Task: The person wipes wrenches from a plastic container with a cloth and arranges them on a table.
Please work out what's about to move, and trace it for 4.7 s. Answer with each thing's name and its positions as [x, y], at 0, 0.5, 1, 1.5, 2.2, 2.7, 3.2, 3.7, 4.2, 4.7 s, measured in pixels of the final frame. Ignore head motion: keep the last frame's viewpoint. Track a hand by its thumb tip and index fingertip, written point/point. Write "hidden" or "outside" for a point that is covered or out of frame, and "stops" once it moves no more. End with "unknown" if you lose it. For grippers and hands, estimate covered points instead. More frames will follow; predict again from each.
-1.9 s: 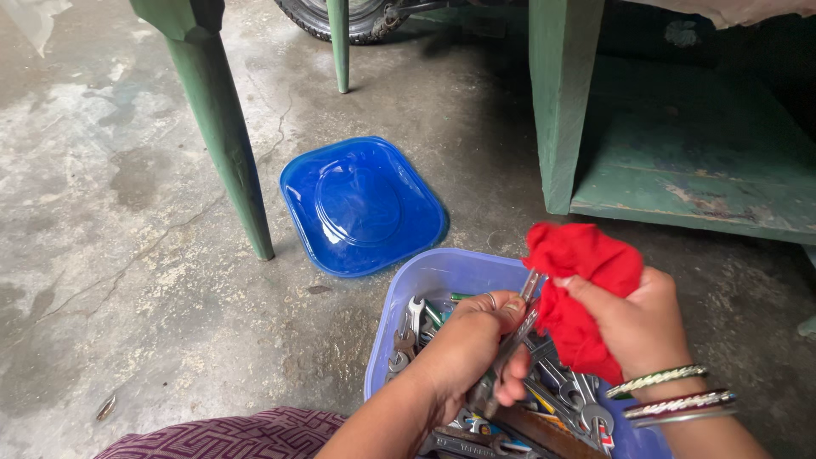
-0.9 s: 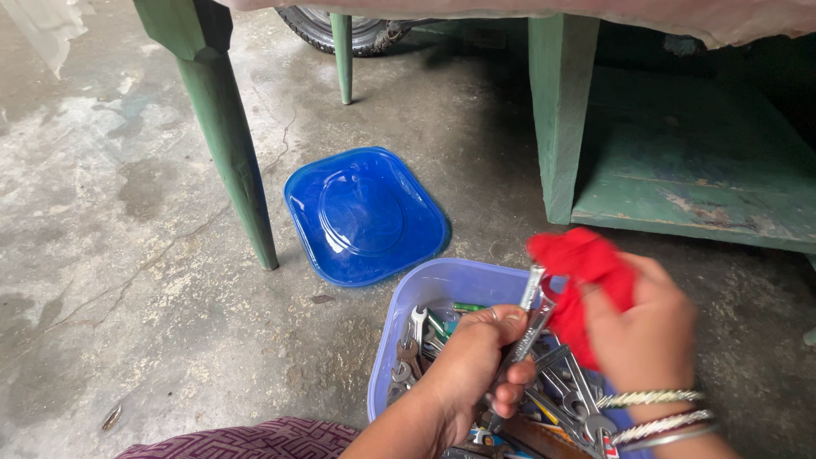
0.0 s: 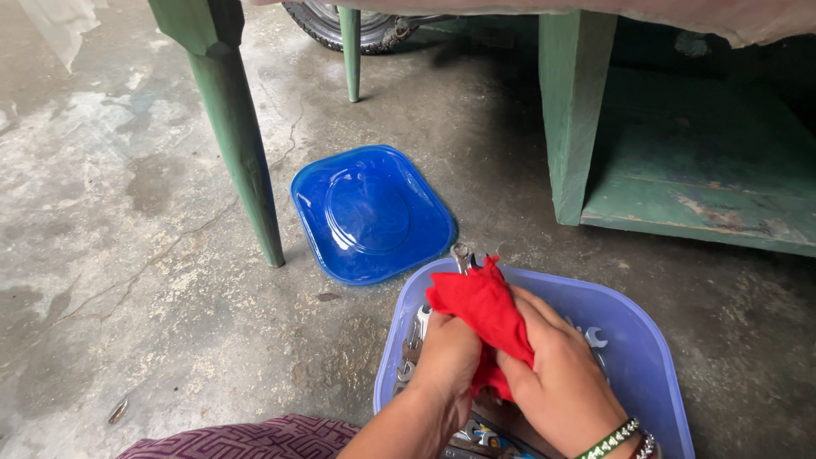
red cloth: [485, 312] [513, 316] [548, 302] [592, 277] [604, 282] [618, 276] [676, 261] [602, 284] [618, 291] [613, 290]
bunch of small combination wrenches: [465, 265] [455, 277] [468, 272] [459, 275] [511, 299] [553, 318] [535, 301] [527, 307] [539, 315] [552, 334]
left hand: [488, 303]/[494, 298] [485, 308]/[495, 276] [496, 291]/[506, 269] [478, 278]/[492, 277] [554, 355]/[544, 332] [561, 318]/[559, 346] [547, 307]/[535, 332] [546, 315]/[535, 341] [545, 308]/[544, 337] [547, 313]/[554, 351]
right hand: [504, 343]/[498, 290] [506, 334]/[521, 279] [531, 306]/[534, 268] [586, 278]/[590, 246] [580, 296]/[594, 268] [600, 278]/[599, 258] [689, 252]/[689, 244] [600, 269]/[591, 260] [611, 283]/[609, 261] [600, 281]/[607, 265]

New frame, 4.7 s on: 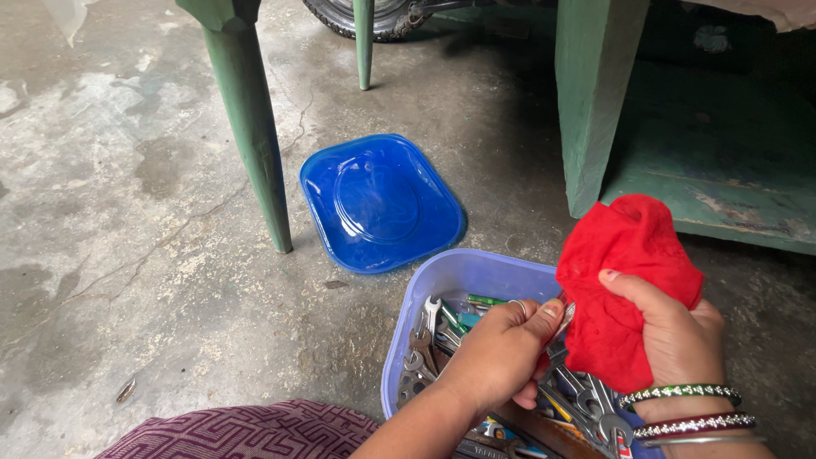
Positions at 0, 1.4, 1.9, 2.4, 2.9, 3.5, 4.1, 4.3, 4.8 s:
red cloth: [625, 280] [644, 263] [622, 185] outside outside outside outside outside [625, 97]
bunch of small combination wrenches: [561, 324] [570, 288] [567, 180] hidden outside outside hidden hidden hidden
left hand: [557, 302]/[562, 341] [534, 323]/[553, 337] [535, 254]/[548, 224] outside outside outside outside outside [617, 177]/[606, 102]
right hand: [612, 271]/[619, 255] [632, 279]/[646, 242] [661, 205]/[707, 127] outside outside outside outside outside [682, 137]/[624, 106]

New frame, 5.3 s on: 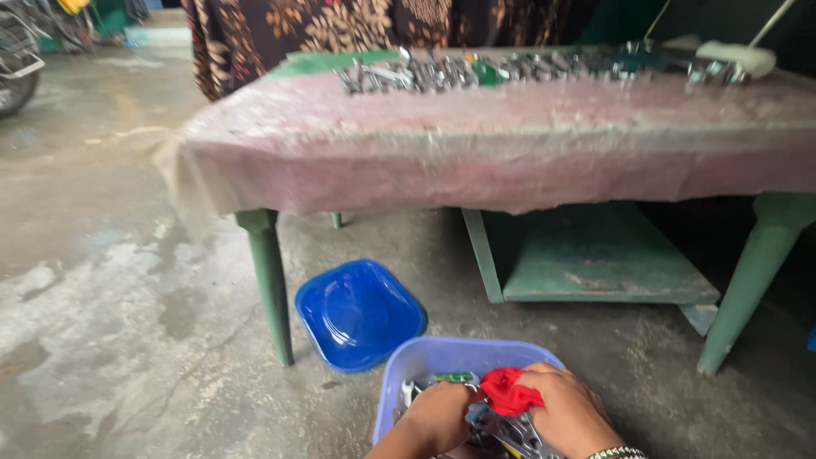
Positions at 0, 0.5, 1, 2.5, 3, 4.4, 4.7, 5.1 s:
red cloth: [507, 390] [521, 366] [550, 367] [546, 366] [549, 357] [516, 340] [487, 357] [544, 339]
bunch of silver open-end wrenches: hidden hidden [491, 384] [502, 387] [503, 372] [490, 381] [500, 352] [498, 360]
left hand: [456, 421]/[481, 404] [501, 422]/[490, 396] [481, 398]/[474, 406] [499, 378]/[514, 392] [497, 376]/[505, 389] [465, 329]/[499, 386] [454, 324]/[477, 379] [478, 348]/[508, 371]
right hand: [543, 407]/[514, 384] [535, 373]/[527, 357] [551, 370]/[554, 353] [539, 348]/[528, 346] [545, 340]/[536, 328] [525, 355]/[534, 336] [486, 375]/[494, 359] [558, 337]/[557, 314]

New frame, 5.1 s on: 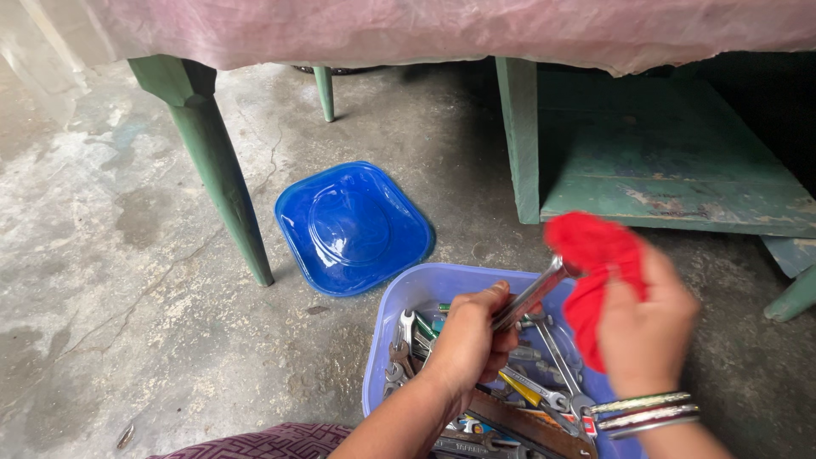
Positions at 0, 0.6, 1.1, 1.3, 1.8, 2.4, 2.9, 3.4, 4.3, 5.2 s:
red cloth: [594, 270] [516, 285] [526, 270] [582, 274] [529, 279] [550, 270] [534, 270] [530, 275] [547, 264] [580, 268]
bunch of silver open-end wrenches: [528, 297] [542, 266] [520, 311] [539, 300] [531, 308] [520, 317] [513, 318] [510, 319] [513, 310] [513, 279]
left hand: [501, 280]/[540, 312] [514, 311]/[532, 304] [526, 319]/[527, 321] [523, 313]/[528, 331] [505, 297]/[512, 329] [517, 294]/[510, 330] [514, 292]/[510, 326] [515, 287]/[496, 336] [516, 283]/[488, 332] [504, 293]/[503, 305]
right hand: [616, 269]/[619, 237] [521, 311]/[515, 283] [530, 304]/[523, 277] [589, 269]/[587, 248] [535, 303]/[531, 277] [559, 290]/[554, 257] [546, 295]/[543, 259] [542, 303]/[541, 264] [553, 294]/[556, 261] [594, 269]/[595, 242]

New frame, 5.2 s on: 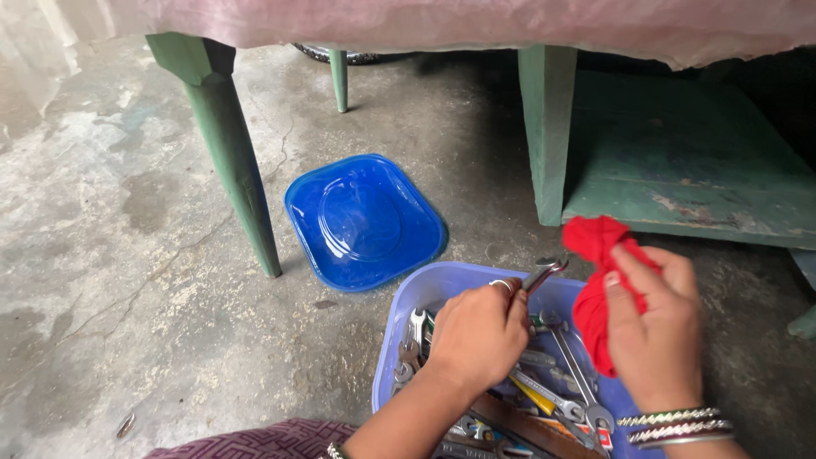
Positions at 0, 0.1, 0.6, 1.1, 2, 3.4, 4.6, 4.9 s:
red cloth: [599, 274] [560, 272] [517, 292] [501, 296] [559, 309] [609, 271] [618, 286] [565, 290]
bunch of silver open-end wrenches: [530, 283] [523, 284] [495, 304] [524, 288] [505, 283] [526, 258] [531, 267] [494, 252]
left hand: [521, 297]/[518, 309] [517, 299]/[512, 301] [491, 322]/[504, 301] [493, 320]/[490, 306] [491, 300]/[500, 308] [517, 271]/[526, 287] [529, 284]/[541, 298] [511, 262]/[518, 266]
right hand: [615, 277]/[617, 248] [581, 287]/[580, 255] [539, 320]/[528, 288] [506, 336]/[498, 306] [557, 294]/[565, 271] [653, 248]/[629, 233] [630, 249]/[617, 243] [568, 270]/[544, 259]

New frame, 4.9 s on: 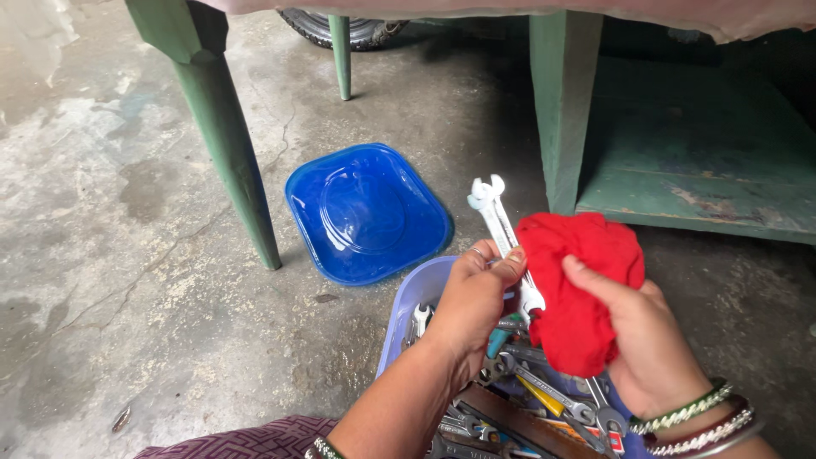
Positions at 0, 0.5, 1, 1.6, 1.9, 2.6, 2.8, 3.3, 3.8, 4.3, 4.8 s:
red cloth: [580, 283] [551, 290] [607, 272] [658, 265] [574, 286] [619, 267] [625, 256] [629, 270] [632, 260] [652, 260] [606, 284]
bunch of silver open-end wrenches: [505, 242] [491, 230] [517, 267] [545, 261] [544, 278] [541, 319] [540, 307] [550, 304] [544, 303] [544, 298] [538, 322]
left hand: [523, 253]/[530, 257] [510, 267]/[516, 251] [491, 236]/[467, 234] [533, 275]/[534, 306] [528, 291]/[545, 313] [547, 289]/[547, 327] [543, 286]/[545, 324] [543, 286]/[541, 330] [543, 280]/[546, 328] [541, 271]/[551, 324] [544, 298]/[549, 338]
right hand: [584, 262]/[558, 250] [524, 304]/[525, 276] [584, 274]/[579, 239] [648, 247]/[643, 225] [553, 283]/[554, 250] [613, 258]/[612, 238] [612, 253]/[613, 232] [609, 257]/[604, 235] [610, 265]/[613, 218] [627, 271]/[626, 207] [583, 305]/[597, 278]

